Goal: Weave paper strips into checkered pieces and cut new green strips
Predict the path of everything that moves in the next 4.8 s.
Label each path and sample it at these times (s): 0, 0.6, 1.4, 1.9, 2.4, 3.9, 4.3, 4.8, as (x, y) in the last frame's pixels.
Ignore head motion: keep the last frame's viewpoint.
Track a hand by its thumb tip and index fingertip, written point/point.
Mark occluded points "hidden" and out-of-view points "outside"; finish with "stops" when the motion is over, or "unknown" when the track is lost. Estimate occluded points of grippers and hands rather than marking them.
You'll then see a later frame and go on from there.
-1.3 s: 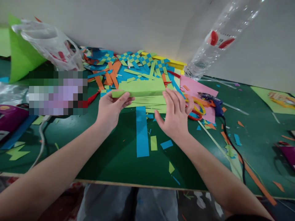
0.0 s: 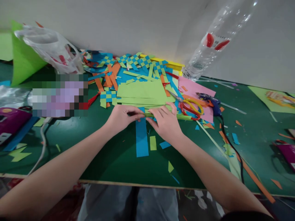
green paper strip: (148, 114) (152, 117) (145, 100) (144, 101) (131, 115) (123, 122) (119, 118) (119, 119)
red and yellow scissors: (185, 104) (185, 104) (185, 104) (185, 104) (185, 104) (185, 99) (183, 100) (169, 118)
left hand: (145, 116)/(144, 116) (145, 116)/(144, 118) (122, 99)/(121, 98) (117, 89)/(114, 88) (139, 109)/(142, 103) (144, 122)/(143, 117) (138, 111)/(138, 108) (138, 112)/(144, 111)
right hand: (148, 117)/(149, 114) (148, 117)/(149, 119) (166, 103)/(166, 105) (169, 98)/(170, 102) (153, 111)/(156, 118) (185, 107)/(193, 99) (182, 111)/(187, 99) (174, 124)/(172, 112)

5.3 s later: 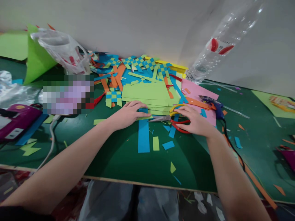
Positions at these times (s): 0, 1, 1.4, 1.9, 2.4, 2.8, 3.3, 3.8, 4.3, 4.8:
red and yellow scissors: (171, 118) (179, 118) (173, 120) (175, 119) (172, 122) (169, 120) (171, 119) (169, 119) (168, 121) (166, 121)
left hand: (138, 114)/(150, 116) (145, 112)/(149, 108) (146, 113)/(149, 109) (148, 117)/(146, 115) (147, 116)/(146, 116) (145, 114)/(149, 114) stops
right hand: (176, 124)/(173, 112) (182, 126)/(181, 115) (177, 127)/(176, 117) (180, 127)/(178, 116) (177, 128)/(175, 117) (176, 126)/(172, 114) (177, 124)/(173, 113) (176, 125)/(171, 115) (174, 127)/(171, 118) (172, 127)/(169, 118)

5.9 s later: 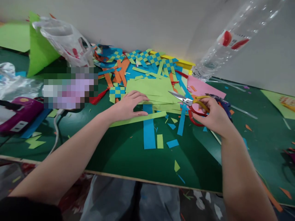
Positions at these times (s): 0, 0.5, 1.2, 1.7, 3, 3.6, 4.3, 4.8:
green paper strip: (137, 119) (138, 119) (146, 117) (148, 117) (150, 118) (154, 115) stops
red and yellow scissors: (191, 103) (186, 117) (173, 121) (174, 120) (167, 122) (173, 120) (171, 119) (169, 120)
wide blue paper strip: (149, 127) (149, 127) (149, 127) (149, 127) (149, 127) (154, 128) stops
narrow blue paper strip: (182, 120) (182, 120) (182, 120) (182, 120) (171, 127) (167, 127) stops
left hand: (148, 114)/(149, 102) (145, 123)/(147, 100) (149, 116)/(151, 102) (149, 116)/(154, 116) (148, 115)/(154, 116) (151, 111)/(153, 112) (151, 115)/(154, 115) (152, 115)/(153, 116)
right hand: (191, 114)/(196, 103) (189, 127)/(188, 114) (179, 129)/(176, 115) (180, 126)/(175, 114) (172, 128)/(168, 117) (178, 127)/(175, 115) (176, 125)/(174, 115) (175, 124)/(172, 114)

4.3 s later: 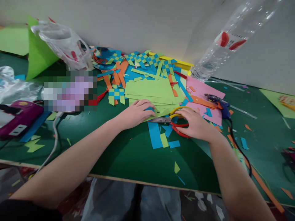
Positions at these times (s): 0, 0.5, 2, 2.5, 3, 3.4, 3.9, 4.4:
red and yellow scissors: (171, 120) (169, 121) (169, 122) (166, 122) (169, 121) (168, 120) (165, 122) (160, 123)
left hand: (151, 116)/(153, 116) (151, 116)/(153, 117) (148, 114)/(155, 115) (147, 114)/(155, 117) (148, 117)/(153, 115) (147, 117)/(155, 114) (148, 117)/(155, 110) (147, 117)/(154, 110)
right hand: (176, 126)/(174, 115) (175, 125)/(172, 115) (174, 127)/(171, 117) (172, 127)/(168, 117) (174, 126)/(172, 116) (173, 126)/(170, 116) (170, 127)/(167, 117) (166, 129)/(163, 118)

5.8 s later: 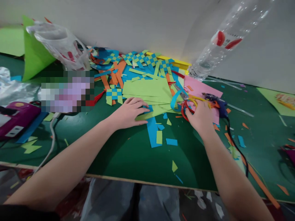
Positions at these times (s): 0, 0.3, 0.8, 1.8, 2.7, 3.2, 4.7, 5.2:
green paper strip: (154, 112) (151, 112) (151, 108) (149, 91) (152, 105) (152, 112) (153, 109) (149, 104)
red and yellow scissors: (187, 100) (187, 105) (189, 106) (193, 110) stops
narrow blue paper strip: (176, 98) (181, 102) (183, 102) stops
left hand: (147, 122)/(149, 112) (144, 115)/(146, 113) (140, 106)/(141, 110) (140, 101)/(142, 96) (148, 112)/(149, 106) (148, 113)/(148, 106) (144, 107)/(141, 108) (138, 102)/(135, 94)
right hand: (187, 109)/(192, 101) (186, 109)/(193, 106) (191, 105)/(196, 103) (165, 116)/(164, 101) (161, 112)/(165, 101) (154, 118)/(159, 105) (161, 111)/(163, 111) (164, 111)/(163, 107)

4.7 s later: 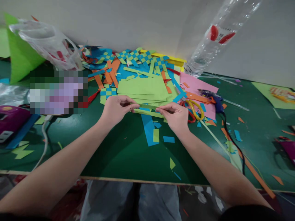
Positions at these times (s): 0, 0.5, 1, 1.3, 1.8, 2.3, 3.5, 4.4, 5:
green paper strip: (147, 107) (143, 102) stops
green paper strip: (147, 113) (147, 113) (148, 114) (147, 114) (146, 112) (147, 114) (150, 109) (149, 107) (149, 105)
left hand: (139, 106)/(137, 107) (133, 101)/(129, 92) (139, 111)/(140, 112) (141, 114)/(141, 112) (141, 113)/(141, 113) (145, 121)/(146, 119) (144, 110)/(142, 110) (141, 107)/(142, 106) (138, 104)/(139, 103)
right hand: (156, 109)/(159, 109) (160, 108)/(159, 104) (159, 111)/(157, 108) (153, 116)/(153, 114) (152, 116)/(149, 116) (152, 115)/(148, 113) (154, 112)/(155, 107) (155, 110)/(159, 112) (157, 108)/(158, 106)

